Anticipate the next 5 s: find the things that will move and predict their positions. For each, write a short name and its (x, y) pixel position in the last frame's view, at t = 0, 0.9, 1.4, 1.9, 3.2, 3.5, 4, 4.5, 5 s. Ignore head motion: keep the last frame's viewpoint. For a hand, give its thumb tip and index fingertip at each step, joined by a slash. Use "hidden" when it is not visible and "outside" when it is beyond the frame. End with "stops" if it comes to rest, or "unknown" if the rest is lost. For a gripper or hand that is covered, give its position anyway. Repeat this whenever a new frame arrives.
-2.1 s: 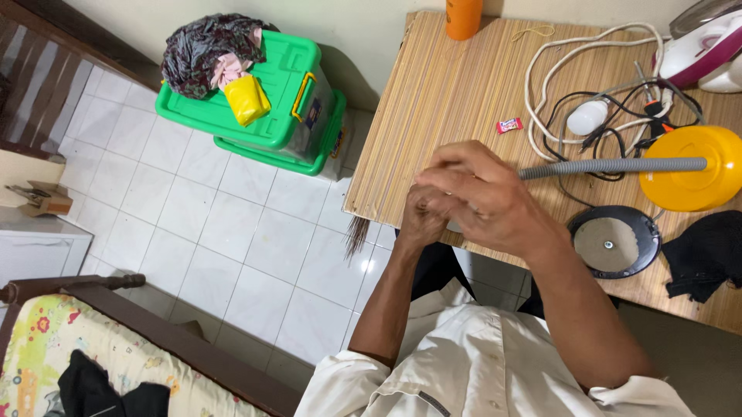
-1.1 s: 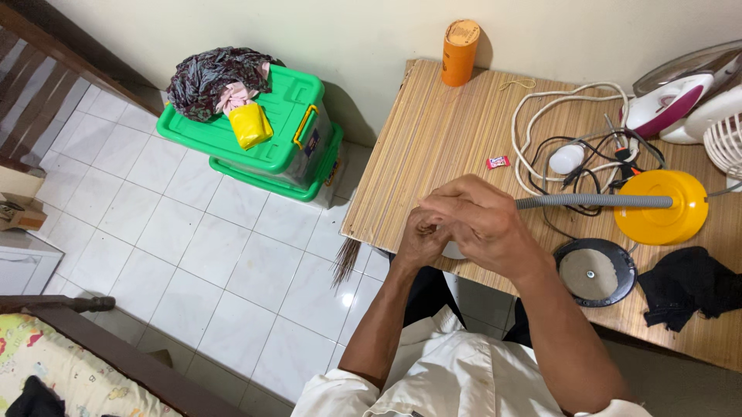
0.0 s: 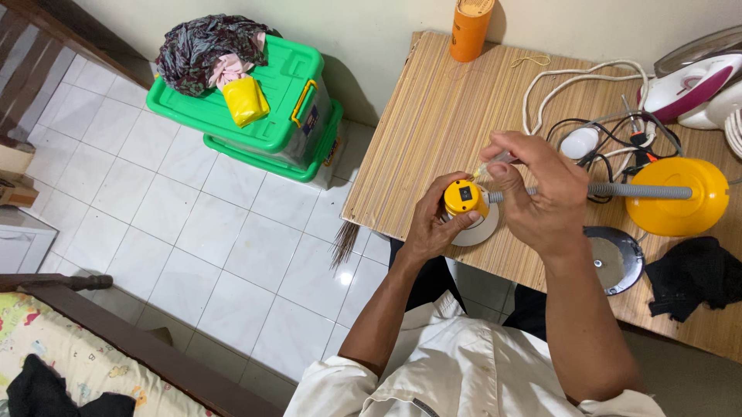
yellow gooseneck desk lamp with white shade: (496, 197) (496, 200) (518, 201) (542, 209) (537, 197) (539, 177) (536, 151) (550, 148) (563, 144)
small yellow tester screwdriver with red cap: (493, 166) (497, 163) (589, 177) (569, 231) (561, 247) (571, 235) (574, 169) (583, 172) (598, 165)
left hand: (479, 214)/(466, 174) (486, 222)/(476, 178) (501, 213)/(492, 169) (512, 239)/(510, 191) (493, 201)/(494, 175) (476, 180)/(476, 157) (482, 142)/(496, 127) (509, 126)/(529, 104) (506, 125)/(535, 110)
right hand: (486, 158)/(491, 134) (498, 156)/(509, 132) (601, 155)/(618, 138) (542, 223)/(544, 224) (564, 203)/(563, 194) (562, 196)/(562, 184) (538, 193)/(539, 180) (544, 196)/(546, 182) (559, 186)/(559, 175)

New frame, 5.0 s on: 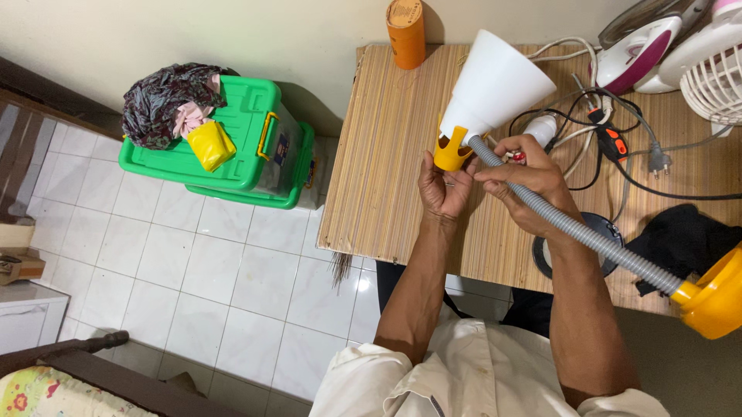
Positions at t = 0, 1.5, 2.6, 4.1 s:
yellow gooseneck desk lamp with white shade: (479, 141) (488, 134) (501, 160) (471, 143)
small yellow tester screwdriver with red cap: (516, 158) (547, 138) (559, 214) (509, 198)
left hand: (418, 132)/(448, 108) (466, 128)/(429, 92) (484, 175)/(444, 134) (409, 137)/(432, 105)
right hand: (484, 186)/(479, 175) (506, 168)/(506, 156) (578, 155)/(557, 160) (491, 175)/(492, 165)

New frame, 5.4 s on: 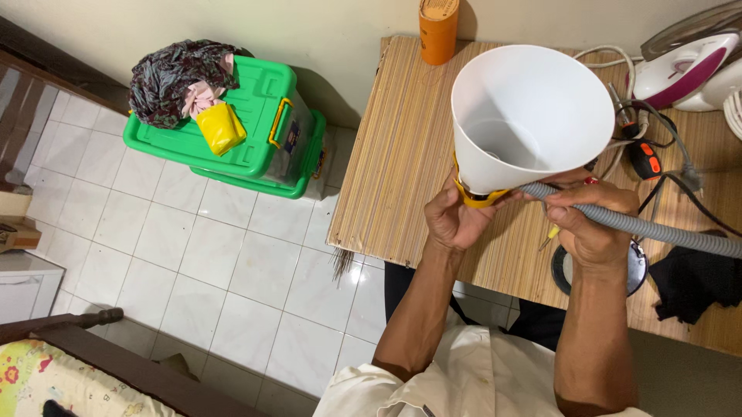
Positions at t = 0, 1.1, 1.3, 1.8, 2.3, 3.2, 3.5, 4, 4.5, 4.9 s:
yellow gooseneck desk lamp with white shade: (522, 180) (566, 176) (562, 184) (549, 183) (539, 177) (537, 177) (532, 180) (537, 181) stops
small yellow tester screwdriver with red cap: (556, 228) (566, 241) (571, 245) (586, 238) (584, 235) (582, 242) (582, 244) (577, 244) (578, 250) (582, 252)
left hand: (453, 190)/(482, 142) (513, 275)/(465, 195) (522, 284)/(471, 194) (530, 283)/(493, 200) (504, 262)/(483, 220) (530, 266)/(489, 218) (536, 264)/(487, 218) (514, 262)/(472, 190) (532, 241)/(481, 181) (516, 230)/(483, 191)
right hand: (551, 213)/(552, 203) (611, 213)/(604, 210) (615, 218)/(609, 214) (614, 222)/(607, 214) (603, 218)/(596, 210) (599, 223)/(594, 213) (590, 228)/(587, 216) (611, 222)/(589, 209) (591, 235)/(588, 221) (589, 235)/(589, 219)

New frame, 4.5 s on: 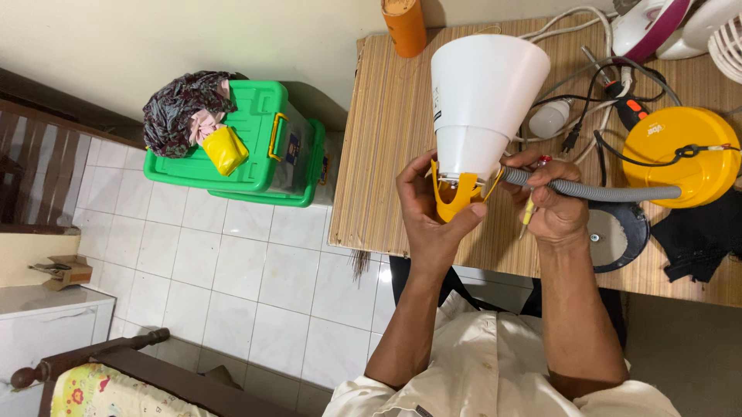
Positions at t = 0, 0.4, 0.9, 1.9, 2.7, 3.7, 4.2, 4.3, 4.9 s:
yellow gooseneck desk lamp with white shade: (481, 151) (480, 151) (486, 148) (489, 164) (483, 158) (480, 160) (482, 161) (479, 160) (468, 156)
left hand: (482, 204)/(429, 156) (469, 196)/(430, 165) (483, 197)/(452, 171) (481, 195)/(448, 182) (474, 196)/(450, 175) (483, 195)/(441, 171) (472, 198)/(442, 176) (471, 202)/(445, 186) (452, 199)/(419, 189)
right hand: (539, 191)/(534, 178) (539, 191)/(536, 176) (542, 193)/(537, 181) (538, 198)/(521, 182) (540, 183)/(521, 170) (535, 189)/(521, 175) (545, 183)/(525, 176) (544, 183)/(525, 174) (541, 183)/(510, 177)

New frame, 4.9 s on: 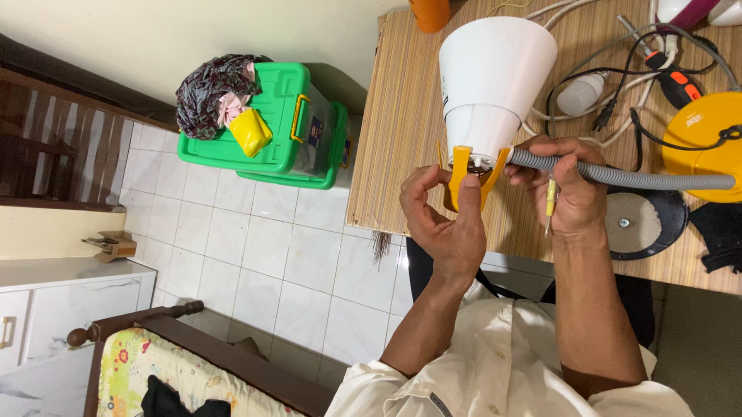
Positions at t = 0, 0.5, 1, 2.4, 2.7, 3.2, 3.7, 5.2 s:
yellow gooseneck desk lamp with white shade: (489, 133) (490, 133) (493, 132) (495, 140) (497, 142) (473, 144) (469, 152) (478, 159)
small yellow tester screwdriver with red cap: (551, 195) (555, 195) (557, 193) (550, 209) (551, 209) (516, 220) (550, 249) (531, 194)
left hand: (471, 179)/(435, 168) (461, 170)/(453, 153) (446, 178)/(456, 151) (480, 210)/(450, 166) (451, 189)/(445, 172) (436, 165)/(429, 168) (433, 170)/(427, 166) (450, 190)/(440, 169)
right hand: (570, 162)/(537, 156) (572, 155)/(542, 153) (576, 152)/(544, 151) (550, 177)/(543, 167) (551, 185)/(547, 172) (518, 189)/(507, 157) (511, 217)/(505, 204) (515, 137)/(555, 127)

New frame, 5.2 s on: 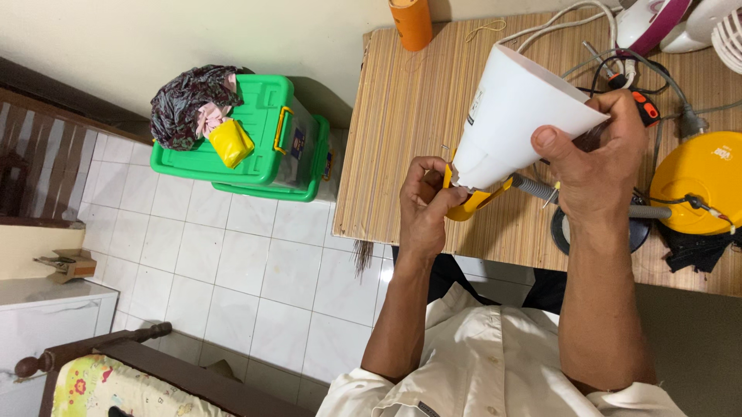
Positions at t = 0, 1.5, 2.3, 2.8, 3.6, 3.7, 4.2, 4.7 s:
yellow gooseneck desk lamp with white shade: (493, 156) (493, 180) (496, 181) (488, 186) (492, 197) (493, 198) (512, 171) (518, 146)
small yellow tester screwdriver with red cap: (554, 191) hidden hidden hidden hidden hidden hidden (602, 186)
left hand: (461, 190)/(450, 168) (464, 192)/(458, 142) (456, 188)/(451, 151) (440, 184)/(436, 164) (450, 196)/(444, 160) (455, 198)/(448, 162) (459, 208)/(459, 166) (473, 204)/(462, 166)
right hand: (540, 130)/(576, 120) (488, 213)/(538, 191) (505, 199)/(556, 193) (486, 213)/(536, 205) (486, 230)/(541, 214) (491, 229)/(547, 214) (530, 223)/(598, 190) (586, 121)/(608, 110)

